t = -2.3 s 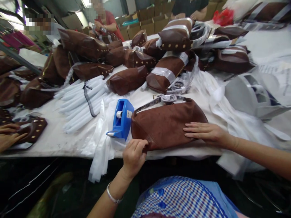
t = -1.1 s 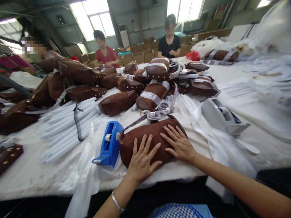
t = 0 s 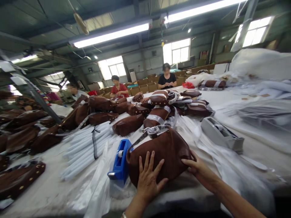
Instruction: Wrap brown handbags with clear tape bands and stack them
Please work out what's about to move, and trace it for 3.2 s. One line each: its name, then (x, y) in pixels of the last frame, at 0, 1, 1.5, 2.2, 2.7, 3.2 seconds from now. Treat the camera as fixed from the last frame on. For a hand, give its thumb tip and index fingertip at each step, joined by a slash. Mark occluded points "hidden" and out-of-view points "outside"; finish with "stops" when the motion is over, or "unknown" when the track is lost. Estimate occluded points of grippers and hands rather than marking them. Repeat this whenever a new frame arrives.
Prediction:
brown leather handbag: (158, 157) (162, 154) (160, 154) (158, 153) (156, 153) (156, 151)
left hand: (162, 176)/(162, 160) (163, 171)/(158, 154) (160, 170)/(162, 158) (154, 173)/(160, 168) (153, 174)/(161, 166) (158, 160)/(153, 148)
right hand: (183, 158)/(181, 146) (168, 185)/(158, 180) (180, 153)/(169, 151) (182, 154)/(174, 156) (169, 155)/(163, 142) (167, 158)/(161, 142)

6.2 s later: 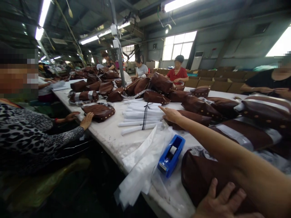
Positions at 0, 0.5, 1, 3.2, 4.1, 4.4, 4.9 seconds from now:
brown leather handbag: (223, 185) (246, 201) (236, 192) (247, 197) (240, 194) (235, 193) (240, 197)
white paper roll: hidden (237, 155) outside outside stops
bunch of translucent plastic strips: (140, 167) (140, 167) (140, 167) (150, 139) (151, 164) stops
right hand: (163, 117)/(161, 108) outside/(282, 164) outside outside outside outside outside

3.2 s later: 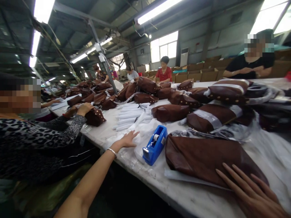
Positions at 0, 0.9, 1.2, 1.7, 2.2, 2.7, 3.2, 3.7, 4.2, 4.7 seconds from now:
brown leather handbag: (211, 160) (205, 158) (204, 160) (204, 160) (208, 171) (206, 165) (204, 159) (204, 158) (203, 157) (200, 154)
bunch of translucent plastic strips: (139, 133) (133, 147) stops
left hand: (135, 144)/(139, 132) (199, 180)/(215, 174) (198, 180)/(215, 175) (196, 181)/(215, 176) (211, 198)/(234, 195) (199, 181)/(225, 183) (200, 176)/(224, 174) (202, 174)/(224, 170) (202, 172)/(223, 168) (200, 169)/(219, 163)
right hand: (242, 197)/(222, 176) (251, 202)/(235, 187) (249, 203)/(242, 197) (234, 182)/(229, 178) (239, 197)/(235, 194) outside outside outside outside outside

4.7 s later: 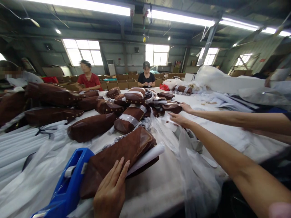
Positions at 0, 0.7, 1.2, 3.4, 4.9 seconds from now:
brown leather handbag: (118, 162) (120, 161) (122, 161) (123, 160) (128, 172)
translucent wrapping band: (183, 151) (188, 170) (189, 173) hidden (125, 138)
left hand: (119, 178)/(128, 162) (121, 176)/(129, 161) (120, 177)/(129, 160) (119, 182)/(129, 164) (129, 195)/(139, 182)
right hand: (168, 118)/(168, 113) (181, 159)/(177, 156) (178, 154)/(175, 152) unknown

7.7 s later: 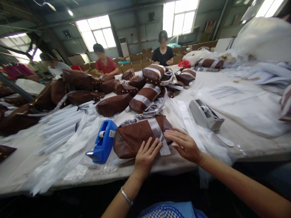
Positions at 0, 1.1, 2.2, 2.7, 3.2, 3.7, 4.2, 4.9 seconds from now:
translucent wrapping band: (156, 131) (156, 129) (162, 138) (158, 130) (159, 131) (157, 130) (161, 138) (158, 125)
left hand: (154, 152)/(162, 144) (155, 150)/(161, 143) (150, 149)/(162, 140) (149, 145)/(160, 134) (149, 146)/(160, 136) (152, 148)/(161, 140) (155, 147)/(161, 140) (155, 149)/(161, 141)
right hand: (170, 145)/(164, 135) (170, 135)/(165, 125) (191, 174)/(184, 172) (174, 172)/(177, 156) (193, 170)/(182, 162) (171, 156)/(163, 147) (145, 121)/(146, 120) (159, 138)/(154, 128)

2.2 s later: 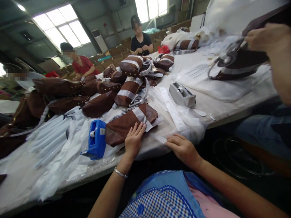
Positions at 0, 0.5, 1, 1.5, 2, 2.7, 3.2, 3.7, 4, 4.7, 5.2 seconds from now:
translucent wrapping band: (145, 122) (141, 116) (141, 117) (140, 117) (146, 123) (140, 113) (141, 116) (141, 116) stops
right hand: (171, 144)/(165, 144) (159, 147)/(160, 134) (172, 140)/(162, 137) (152, 134)/(144, 129) (129, 112)/(131, 111) (144, 123)/(137, 116) (151, 127)/(145, 127) (153, 129)/(148, 131) (154, 130)/(147, 131) (160, 143)/(149, 142) (163, 144)/(156, 145)

